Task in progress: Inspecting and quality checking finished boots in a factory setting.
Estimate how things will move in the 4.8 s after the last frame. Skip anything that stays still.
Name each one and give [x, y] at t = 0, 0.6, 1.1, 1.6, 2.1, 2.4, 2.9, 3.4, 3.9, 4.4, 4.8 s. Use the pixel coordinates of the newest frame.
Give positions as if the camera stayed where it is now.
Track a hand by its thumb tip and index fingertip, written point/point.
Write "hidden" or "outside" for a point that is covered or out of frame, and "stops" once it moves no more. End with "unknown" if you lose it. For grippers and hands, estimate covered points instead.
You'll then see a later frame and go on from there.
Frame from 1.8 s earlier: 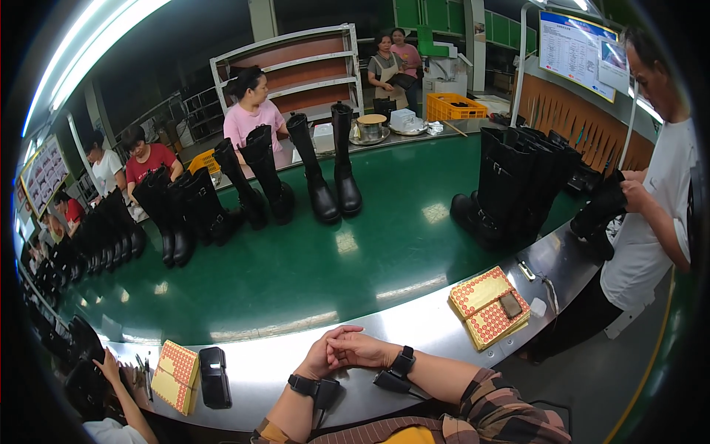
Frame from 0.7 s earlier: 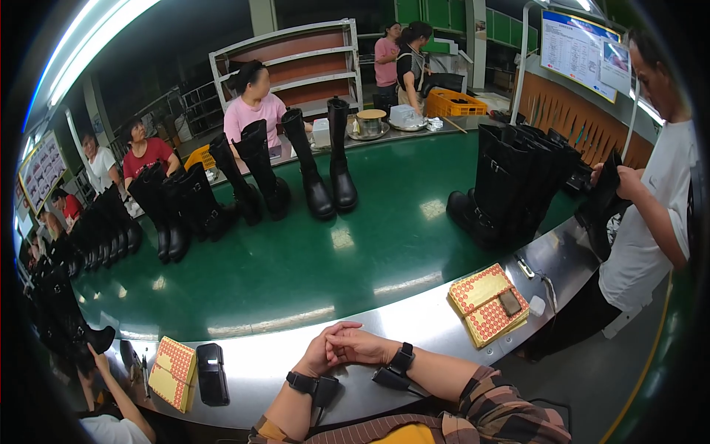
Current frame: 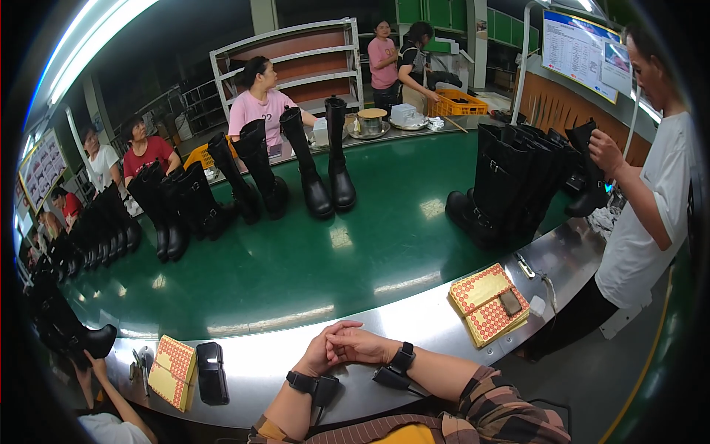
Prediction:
tall black quilted boot: [489, 191] [489, 191] [489, 191] [489, 191] [489, 191] [489, 191] [489, 191] [485, 192] [474, 196] [389, 279] [393, 281]
tall black quilted boot: [521, 194] [521, 194] [521, 194] [521, 194] [521, 194] [521, 194] [521, 194] [515, 201] [502, 207] [421, 320] [425, 321]
left hand: [339, 325]/[359, 324] [338, 323]/[359, 324] [339, 324]/[359, 324] [338, 323]/[359, 324] [339, 323]/[360, 324] [339, 324]/[359, 324] [340, 319]/[361, 326] [348, 322]/[363, 325] [357, 324]/[367, 325] [349, 331]/[354, 312] [375, 349]/[353, 320]
right hand: [330, 334]/[330, 349] [331, 333]/[330, 348] [330, 334]/[330, 349] [330, 334]/[329, 349] [331, 334]/[330, 349] [332, 333]/[330, 347] [393, 267]/[396, 248] [507, 168]/[523, 154] [490, 155]/[497, 137] [440, 213]/[466, 204] [449, 221]/[469, 217]

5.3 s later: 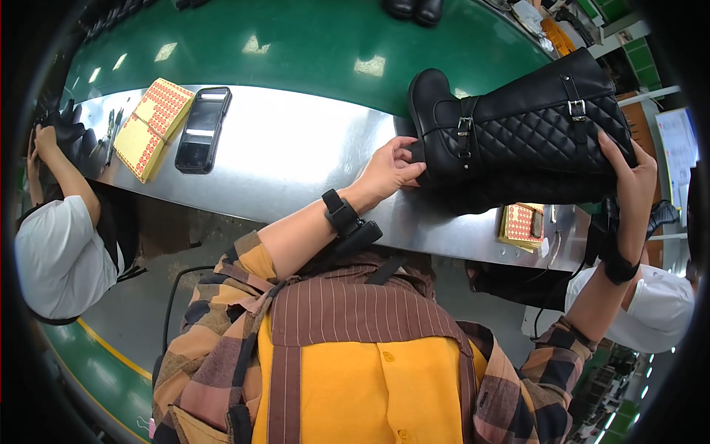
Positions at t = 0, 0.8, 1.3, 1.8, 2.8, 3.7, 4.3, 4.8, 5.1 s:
tall black quilted boot: [505, 128] [493, 80] [380, 50] [476, 70] [422, 82] [360, 71] [400, 64] [467, 94] [444, 80]
tall black quilted boot: [521, 189] [569, 167] [555, 149] [563, 175] stops
left hand: [423, 164]/[414, 142] [448, 156]/[441, 92] [391, 125]/[385, 110] [408, 158]/[338, 16] [407, 184]/[356, 100] [362, 181]/[354, 156] [442, 156]/outside [497, 84]/[527, 44] [465, 50]/outside
right hand: [603, 137]/[602, 138] [629, 233]/[666, 213] [508, 178]/[511, 176] [498, 228]/[520, 225] [423, 164]/[439, 144] [430, 136]/[418, 164] [427, 111]/[413, 132] [436, 112]/[414, 125] [448, 119]/[425, 131]

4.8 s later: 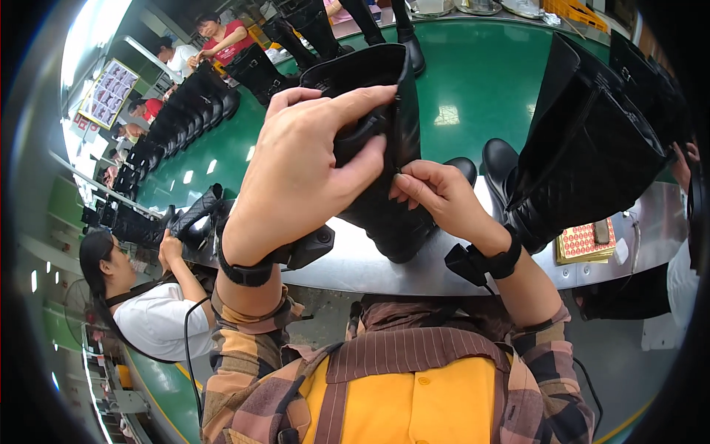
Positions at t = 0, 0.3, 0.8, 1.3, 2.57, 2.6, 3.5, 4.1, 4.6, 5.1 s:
tall black quilted boot: [377, 161] [372, 155] [369, 157] [338, 154] [338, 154] [338, 154] [340, 136] [353, 148] [426, 140] [445, 235]
tall black quilted boot: [577, 161] [577, 161] [577, 161] [577, 161] [566, 161] [564, 162] [539, 112] [501, 122] [524, 130] [474, 158]
left hand: [380, 143]/[384, 92] [360, 130]/[272, 89] [418, 244]/[403, 218] [385, 236]/[340, 222] [516, 186]/[520, 208] [493, 216]/[495, 226] [401, 162]/[406, 146] [400, 170]/[417, 161] [381, 160]/[387, 142] [387, 170]/[407, 156]
right hand: [398, 175]/[393, 191] [408, 177]/[403, 192] [431, 134]/[427, 195] [529, 272]/[546, 266] [503, 257]/[512, 231] [501, 258]/[510, 232] [490, 162]/[484, 148] [481, 164]/[466, 156] [477, 178]/[467, 162] [490, 161]/[472, 156]

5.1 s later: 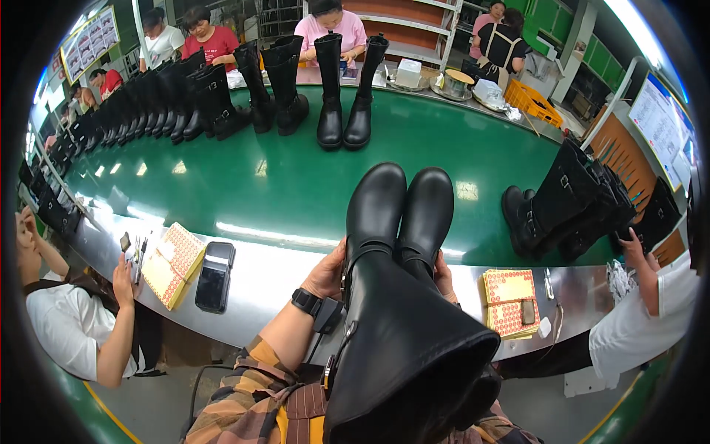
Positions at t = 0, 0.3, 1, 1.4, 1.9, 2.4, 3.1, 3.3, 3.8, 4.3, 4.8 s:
tall black quilted boot: [388, 316] [387, 318] [394, 230] [341, 156] [354, 169] [357, 163] [369, 158] [399, 189] [466, 245] [434, 81] [411, 107]
tall black quilted boot: [427, 250] [422, 249] [500, 260] [428, 166] [421, 175] [424, 164] [434, 162] [449, 223] [475, 307] [407, 111] [380, 103]
left hand: [342, 247]/[360, 234] [339, 247]/[356, 233] [336, 231]/[357, 226] [318, 222]/[345, 214] [322, 221]/[341, 218] [326, 226]/[340, 216] [326, 229]/[360, 225] [333, 230]/[364, 226] [396, 271]/[418, 280] [363, 256]/[377, 257] [362, 263]/[372, 265]
right hand: [437, 251]/[418, 242] [432, 251]/[414, 242] [436, 246]/[411, 238] [445, 243]/[422, 231] [441, 237]/[422, 232] [443, 240]/[424, 232] [436, 246]/[419, 234] [415, 261]/[433, 226] [444, 295]/[438, 267] [422, 99]/[452, 97] [389, 157]/[405, 146]

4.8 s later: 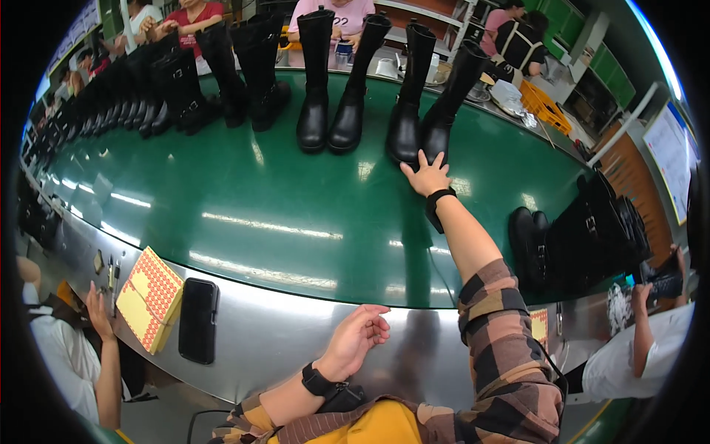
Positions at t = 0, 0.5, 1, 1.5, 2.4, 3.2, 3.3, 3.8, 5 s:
pair of black buckled boots: [571, 239] [571, 239] [578, 246] [553, 256] hidden hidden hidden hidden hidden
tall black quilted boot: hidden hidden hidden [599, 250] [599, 250] [599, 250] [599, 250] [599, 250] [585, 254]
tall black quilted boot: hidden hidden hidden hidden hidden [606, 233] [606, 233] [606, 233] [601, 261]
left hand: [374, 311]/[385, 312] [371, 304]/[381, 305] [373, 301]/[382, 303] [387, 303]/[391, 305] [384, 307]/[391, 309] [381, 316]/[389, 316] [380, 316]/[386, 314] [368, 302]/[376, 304] [384, 304]/[391, 306]
right hand: [403, 167]/[421, 153] [503, 261]/[517, 225] [608, 231]/[616, 216] [576, 147]/[599, 160] [380, 36]/[392, 36] [386, 178]/[398, 184] [401, 205]/[406, 208] [571, 238]/[586, 210] [631, 224]/[643, 227]

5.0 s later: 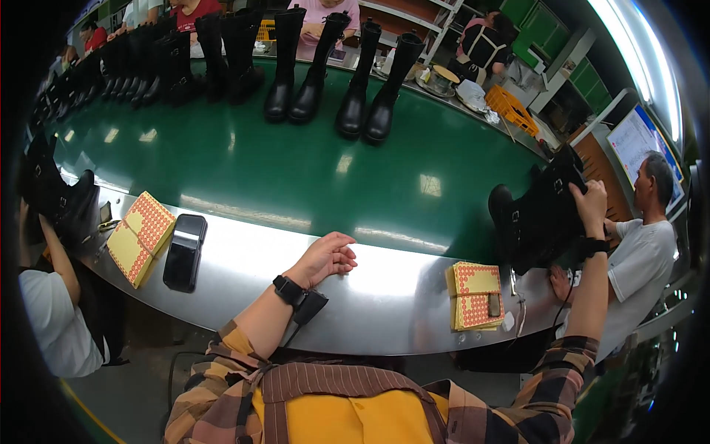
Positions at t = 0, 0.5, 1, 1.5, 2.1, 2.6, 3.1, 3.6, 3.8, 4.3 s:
tall black quilted boot: [532, 216] [430, 254] [407, 252] [360, 217] [402, 254] [370, 278] [333, 333] [365, 276] [347, 263] [277, 231]
tall black quilted boot: [555, 233] [464, 293] [500, 288] [477, 254] [493, 260] stops
left hand: [348, 239]/[354, 244] [352, 232]/[353, 209] [339, 230]/[349, 218] [363, 330]/[351, 281] [357, 361]/[211, 262] [311, 402]/[361, 377] [276, 420]/[316, 428] [305, 264]/[335, 239] [322, 294]/[207, 328] [313, 322]/[281, 288]
right hand: [573, 185]/[586, 190] [502, 256]/[529, 251] [431, 360]/[502, 329] [421, 313]/[436, 299] [421, 346]/[440, 333] [393, 281]/[379, 268] [352, 346]/[386, 256] [361, 311]/[396, 254] [375, 303]/[390, 293] [329, 311]/[334, 316]

